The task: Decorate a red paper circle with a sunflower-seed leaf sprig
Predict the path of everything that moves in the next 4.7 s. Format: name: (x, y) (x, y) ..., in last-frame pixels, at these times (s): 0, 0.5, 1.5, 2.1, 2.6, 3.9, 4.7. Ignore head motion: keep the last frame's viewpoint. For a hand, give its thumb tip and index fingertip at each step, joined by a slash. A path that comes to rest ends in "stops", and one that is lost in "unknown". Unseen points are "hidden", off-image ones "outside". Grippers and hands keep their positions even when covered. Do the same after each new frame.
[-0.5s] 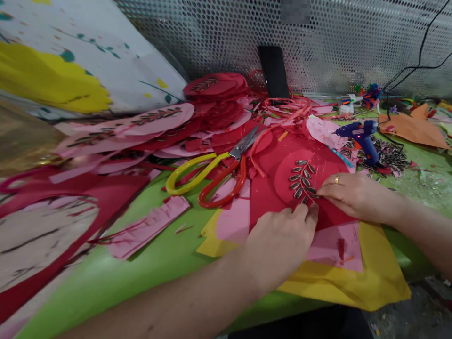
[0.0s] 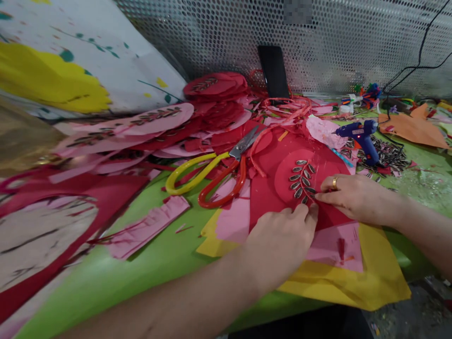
red paper circle with sunflower-seed sprig: (300, 177) (300, 177) (317, 183) (303, 172) (272, 144) (279, 147) (274, 148)
left hand: (299, 226)/(311, 211) (298, 226)/(310, 211) (294, 172)/(287, 174) (284, 161)/(275, 168) (256, 126)/(240, 135) (276, 147)/(271, 142) (265, 141)/(262, 139)
right hand: (330, 198)/(316, 202) (326, 202)/(316, 201) (337, 163)/(325, 155) (336, 149)/(322, 143) (305, 140)/(306, 139) (291, 172)/(312, 122) (300, 153)/(302, 135)

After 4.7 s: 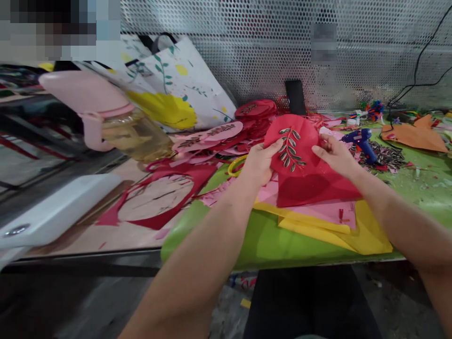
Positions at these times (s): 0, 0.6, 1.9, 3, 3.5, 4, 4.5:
red paper circle with sunflower-seed sprig: (292, 146) (295, 149) (295, 149) (297, 152) (297, 153) (297, 150) (300, 150)
left hand: (287, 140)/(286, 140) (291, 144)/(290, 144) (290, 143)/(290, 145) (292, 145)/(292, 148) (294, 145)/(294, 148) (291, 143)/(291, 147) (297, 146)/(295, 152)
right hand: (310, 150)/(312, 139) (315, 153)/(309, 141) (315, 149)/(316, 149) (309, 159)/(314, 162) (308, 151)/(313, 152) (306, 165)/(308, 169) (299, 171)/(301, 178)

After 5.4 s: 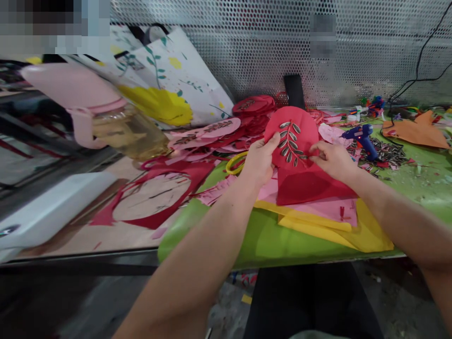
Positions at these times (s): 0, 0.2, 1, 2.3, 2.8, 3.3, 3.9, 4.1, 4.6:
red paper circle with sunflower-seed sprig: (292, 139) (292, 139) (291, 132) (274, 128) (300, 145) (304, 151) (305, 156) (305, 155) (297, 149)
left hand: (281, 133)/(284, 133) (279, 132)/(282, 133) (277, 129)/(279, 129) (259, 124)/(262, 124) (282, 132)/(291, 136) (286, 135)/(296, 138) (292, 140)/(297, 146) (290, 139)/(295, 145) (281, 135)/(287, 139)
right hand: (312, 158)/(308, 154) (314, 159)/(311, 160) (306, 153)/(315, 163) (319, 146)/(321, 152) (317, 143)/(314, 141) (322, 138)/(321, 133) (322, 141)/(319, 144) (326, 136)/(323, 138) (354, 114)/(351, 121)

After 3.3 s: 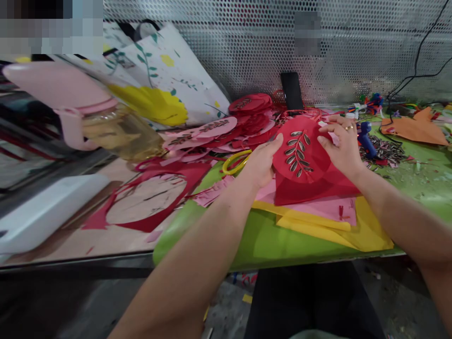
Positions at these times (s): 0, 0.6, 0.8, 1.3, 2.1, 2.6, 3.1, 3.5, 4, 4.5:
red paper circle with sunflower-seed sprig: (302, 150) (303, 155) (303, 154) (294, 148) (300, 147) (298, 146) (305, 159) (312, 179) (311, 175) (302, 145)
left hand: (284, 134)/(294, 137) (289, 138)/(295, 145) (287, 138)/(293, 144) (278, 134)/(284, 138) (285, 134)/(294, 139) (280, 132)/(288, 137) (291, 141)/(297, 146) (307, 157)/(306, 164) (306, 155)/(306, 162) (290, 139)/(291, 143)
right hand: (320, 136)/(319, 131) (320, 139)/(317, 143) (324, 134)/(321, 137) (353, 112)/(349, 118) (311, 148)/(311, 151) (328, 133)/(329, 137) (319, 134)/(321, 135) (308, 150)/(305, 147) (324, 126)/(322, 139) (317, 137)/(317, 136)

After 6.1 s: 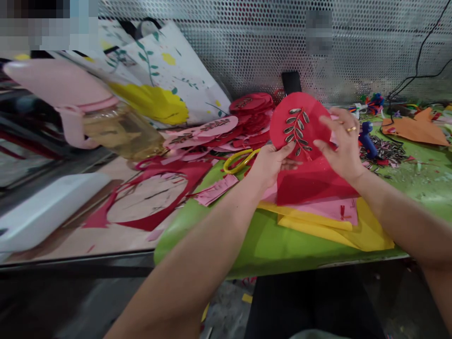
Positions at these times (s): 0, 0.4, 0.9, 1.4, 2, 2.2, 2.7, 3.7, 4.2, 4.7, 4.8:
red paper circle with sunflower-seed sprig: (301, 127) (305, 125) (295, 129) (305, 161) (304, 175) stops
thin straight red paper strip: hidden hidden hidden hidden hidden hidden hidden hidden (306, 75) (315, 33) (318, 20)
long curled light-red strip: hidden hidden hidden hidden hidden hidden hidden hidden (295, 78) (301, 55) (302, 48)
left hand: (299, 142)/(297, 146) (304, 142)/(303, 146) (295, 142)/(291, 146) (260, 125)/(264, 132) (293, 146)/(287, 165) (299, 152)/(293, 168) (294, 163)/(297, 170) (293, 169)/(295, 176) (279, 169)/(282, 172) (283, 164)/(290, 164) (284, 165)/(294, 164)
right hand: (312, 141)/(316, 125) (302, 153)/(299, 156) (342, 117)/(334, 127) (318, 148)/(318, 143) (320, 148)/(323, 156) (321, 151)/(318, 154) (323, 92)/(317, 95) (305, 118)/(308, 114) (306, 76)/(306, 76) unknown

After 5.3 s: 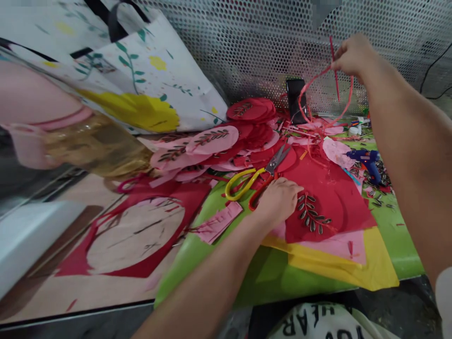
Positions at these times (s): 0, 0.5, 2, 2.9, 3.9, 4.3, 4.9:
thin straight red paper strip: (322, 58) (301, 78) hidden hidden hidden (318, 185) (326, 185)
long curled light-red strip: (311, 94) (307, 119) stops
left hand: (294, 193)/(303, 191) (293, 192)/(304, 190) (298, 199)/(300, 203) (298, 200)/(303, 203) (294, 201)/(305, 201) stops

